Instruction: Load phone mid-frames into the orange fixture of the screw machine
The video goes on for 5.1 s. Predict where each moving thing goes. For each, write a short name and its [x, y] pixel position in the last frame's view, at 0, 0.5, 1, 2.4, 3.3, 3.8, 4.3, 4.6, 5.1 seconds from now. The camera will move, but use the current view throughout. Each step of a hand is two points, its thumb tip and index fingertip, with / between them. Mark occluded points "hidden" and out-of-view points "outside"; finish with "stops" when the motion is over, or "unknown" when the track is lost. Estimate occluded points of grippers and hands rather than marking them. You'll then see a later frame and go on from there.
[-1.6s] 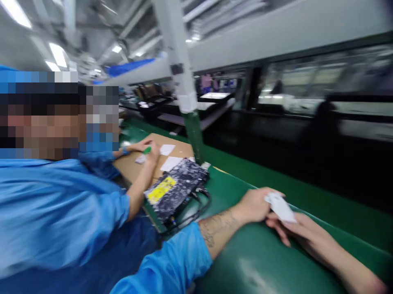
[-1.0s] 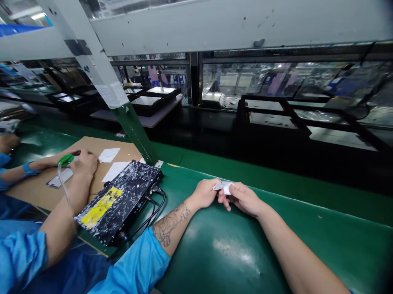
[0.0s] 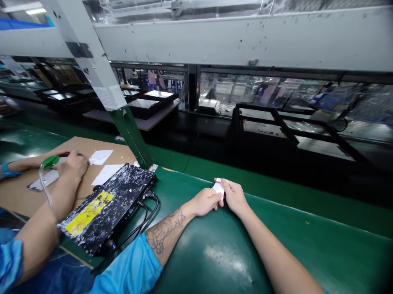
left hand: [222, 195]/[221, 207] [218, 189]/[216, 202] [218, 185]/[217, 200] [215, 197]/[220, 191] [215, 195]/[217, 185] [214, 194]/[217, 185] [213, 182]/[213, 184] [215, 184]/[213, 186] [215, 187]/[211, 189]
right hand: [221, 179]/[211, 182] [217, 188]/[216, 195] [214, 193]/[215, 200] [212, 193]/[217, 205] [212, 192]/[212, 193] [214, 189]/[209, 191] [214, 191]/[212, 197] [212, 192]/[211, 200] [212, 194]/[212, 201]

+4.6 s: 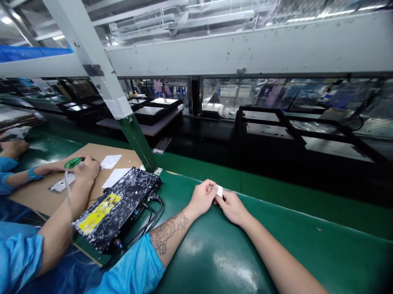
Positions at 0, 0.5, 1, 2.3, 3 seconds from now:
left hand: [217, 186]/[216, 188] [218, 189]/[214, 191] [218, 189]/[215, 190] [218, 186]/[218, 180] [211, 181]/[210, 189]
right hand: [215, 194]/[214, 202] [215, 196]/[216, 203] [214, 196]/[217, 204] [224, 188]/[225, 198] [229, 184]/[228, 194]

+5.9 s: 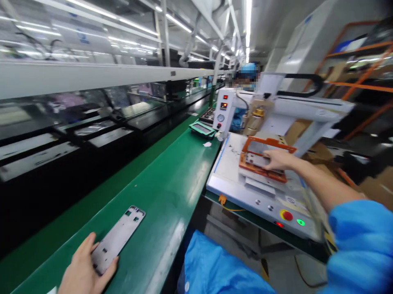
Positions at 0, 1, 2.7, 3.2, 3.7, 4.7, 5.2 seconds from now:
silver phone mid-frame: hidden [138, 226] [260, 166] [261, 167] [261, 167] hidden hidden
silver phone mid-frame: [258, 161] [153, 183] [153, 183] [153, 183] [153, 183] [62, 249] outside
orange fixture lid: [268, 149] [268, 149] [268, 149] [260, 166] [262, 167] hidden hidden
right hand: [262, 167]/[268, 160] [139, 242]/[148, 221] [256, 162]/[257, 153] [285, 195]/[287, 189] [304, 221]/[308, 212] [96, 244]/[76, 222] [84, 290]/[39, 285]

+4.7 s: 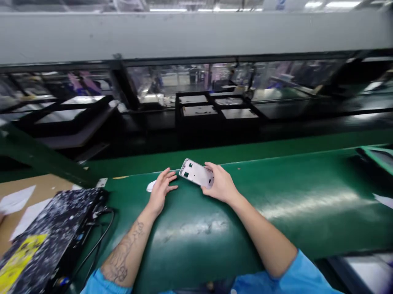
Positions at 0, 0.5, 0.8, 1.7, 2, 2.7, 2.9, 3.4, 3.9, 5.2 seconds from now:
silver phone mid-frame: [196, 173] [177, 188] [174, 185] [177, 182] [175, 183] [207, 157] [209, 148] stops
silver phone mid-frame: hidden [108, 150] [108, 150] [108, 150] [108, 150] [108, 150] [108, 150] [108, 150] [120, 145] [193, 181]
left hand: [169, 177]/[169, 169] [155, 184]/[171, 174] [147, 180]/[164, 170] [142, 179]/[163, 169] [143, 178]/[162, 168] [141, 176]/[148, 165] [162, 175]/[160, 167] [168, 165]/[165, 161] [142, 158]/[129, 145] [179, 179]/[176, 171]
right hand: [205, 186]/[205, 163] [191, 205]/[184, 181] [192, 200]/[194, 174] [196, 192]/[200, 172] [195, 194]/[199, 172] [213, 164]/[222, 148] [219, 155]/[228, 142] [181, 194]/[176, 181] [183, 190]/[177, 179] [197, 183]/[200, 169]

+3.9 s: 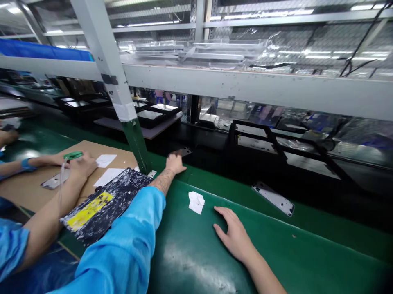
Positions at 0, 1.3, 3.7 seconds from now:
silver phone mid-frame: [181, 153] [236, 223] [252, 240]
left hand: [188, 169]/[182, 153] [218, 210]/[216, 199] [239, 232]/[235, 207]
right hand: [217, 223]/[215, 208] [236, 226]/[243, 211] unknown

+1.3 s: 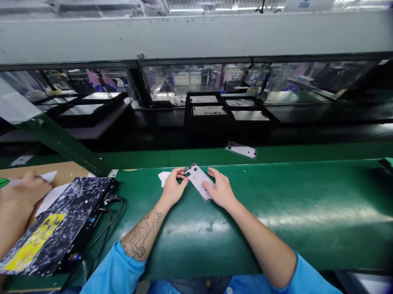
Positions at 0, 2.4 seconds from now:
silver phone mid-frame: [200, 181] [219, 188]
left hand: [187, 178]/[184, 170] [207, 187]/[202, 170]

